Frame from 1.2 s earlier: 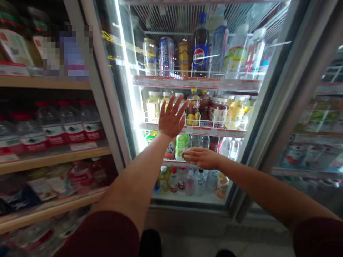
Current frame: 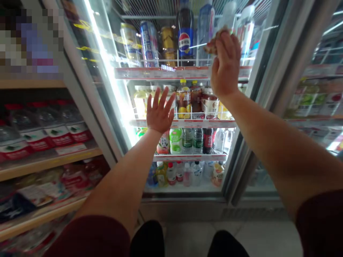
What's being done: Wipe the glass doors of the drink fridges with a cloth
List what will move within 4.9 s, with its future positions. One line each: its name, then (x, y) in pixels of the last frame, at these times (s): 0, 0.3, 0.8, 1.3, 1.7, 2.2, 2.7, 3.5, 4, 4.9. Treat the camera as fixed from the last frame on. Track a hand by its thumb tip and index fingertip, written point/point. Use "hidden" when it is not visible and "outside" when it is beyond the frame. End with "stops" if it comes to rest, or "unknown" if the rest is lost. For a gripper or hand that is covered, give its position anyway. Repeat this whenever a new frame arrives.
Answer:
crumpled beige cloth: (217, 41) (196, 85) (199, 92) (188, 117) (179, 142) (177, 142) (178, 147) (202, 60) (175, 106) (183, 60)
left hand: (172, 110)/(174, 94) (172, 109)/(174, 94) (172, 110)/(174, 95) (172, 110)/(174, 95) (172, 110)/(174, 95) (171, 110)/(174, 95) (172, 110)/(173, 95) (172, 110)/(172, 94) (180, 125)/(177, 112) (183, 83)/(186, 61)
right hand: (217, 56)/(214, 41) (198, 88)/(189, 86) (201, 95)/(192, 94) (193, 127)/(184, 124) (183, 146)/(172, 144) (179, 146)/(169, 145) (182, 154)/(173, 154) (204, 74)/(198, 54) (200, 108)/(200, 89) (205, 113)/(200, 97)

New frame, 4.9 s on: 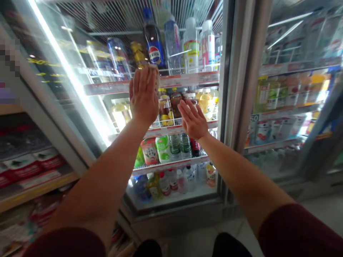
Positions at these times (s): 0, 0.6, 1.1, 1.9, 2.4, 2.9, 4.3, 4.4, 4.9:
crumpled beige cloth: (152, 72) (150, 80) (149, 78) (185, 160) (174, 150) (161, 137) (134, 48) (154, 72) (154, 82)
left hand: (156, 94)/(155, 73) (156, 101)/(157, 84) (155, 100)/(156, 82) (177, 167)/(189, 164) (160, 155)/(175, 150) (156, 144)/(169, 136) (140, 75)/(141, 51) (154, 92)/(161, 76) (152, 103)/(160, 87)

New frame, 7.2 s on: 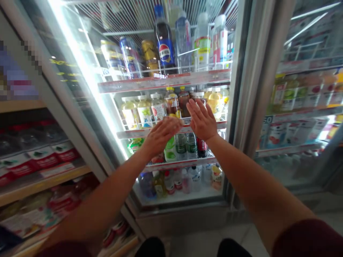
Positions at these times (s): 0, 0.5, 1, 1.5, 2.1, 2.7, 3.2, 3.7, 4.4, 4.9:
crumpled beige cloth: (178, 122) (182, 112) (180, 107) (184, 134) (185, 154) (170, 129) (171, 128) (177, 132) (147, 89) (170, 116)
left hand: (166, 133)/(181, 127) (172, 125)/(186, 116) (171, 121)/(183, 110) (171, 141)/(188, 137) (175, 162)/(187, 160) (161, 141)/(174, 133) (161, 139)/(174, 133) (167, 143)/(182, 137) (155, 108)/(155, 93) (175, 129)/(166, 111)
right hand: (193, 118)/(187, 102) (193, 118)/(187, 102) (193, 118)/(186, 102) (193, 118)/(187, 102) (193, 118)/(187, 102) (193, 118)/(187, 103) (192, 118)/(187, 103) (193, 118)/(186, 103) (193, 118)/(186, 105) (177, 129)/(173, 116)

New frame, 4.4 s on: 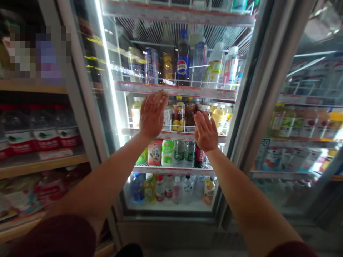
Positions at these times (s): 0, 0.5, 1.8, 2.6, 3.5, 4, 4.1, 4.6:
crumpled beige cloth: (161, 96) (177, 123) (160, 140) (176, 148) (180, 134) (180, 121) (180, 114) (178, 116)
left hand: (164, 114)/(167, 101) (180, 136)/(174, 118) (156, 150)/(155, 139) (156, 149)/(154, 138) (156, 150)/(156, 138) stops
right hand: (197, 129)/(193, 116) (180, 136)/(179, 123) (173, 145)/(158, 138) (185, 153)/(180, 143) (187, 143)/(181, 131) (187, 130)/(180, 117) (185, 126)/(180, 112) (183, 127)/(175, 115)

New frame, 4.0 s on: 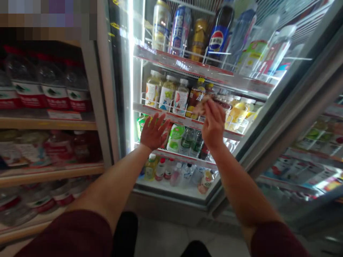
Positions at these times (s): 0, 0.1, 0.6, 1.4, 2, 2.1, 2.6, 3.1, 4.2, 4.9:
crumpled beige cloth: (203, 106) (206, 98) (202, 100) (188, 131) (210, 108) (203, 119) (203, 125) (200, 122) (171, 118) (179, 93)
left hand: (167, 133)/(170, 120) (166, 133)/(170, 120) (167, 133)/(170, 120) (167, 133)/(170, 120) (167, 133)/(170, 120) (167, 133)/(170, 120) (167, 133)/(170, 120) (167, 133)/(170, 120) (162, 131)/(167, 121) (163, 110)/(169, 95)
right hand: (208, 118)/(205, 102) (207, 113)/(207, 95) (204, 113)/(199, 99) (193, 137)/(185, 130) (213, 122)/(210, 108) (205, 131)/(205, 118) (205, 137)/(205, 125) (201, 134)/(201, 121) (185, 126)/(172, 114) (186, 102)/(176, 86)

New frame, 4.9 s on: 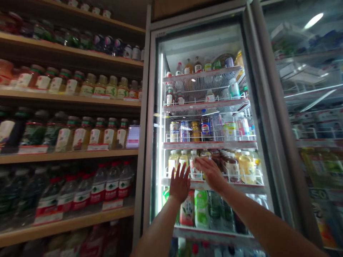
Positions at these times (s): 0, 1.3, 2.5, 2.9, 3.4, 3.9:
crumpled beige cloth: (196, 164) (190, 154) (182, 97) (184, 88) (178, 97) (175, 102)
left hand: (188, 178)/(190, 166) (181, 150)/(183, 137) (177, 108)/(175, 98) stops
right hand: (203, 169)/(193, 161) (198, 161)/(188, 151) (187, 103)/(179, 91) (189, 93)/(181, 84) (184, 100)/(176, 90) (183, 105)/(173, 95)

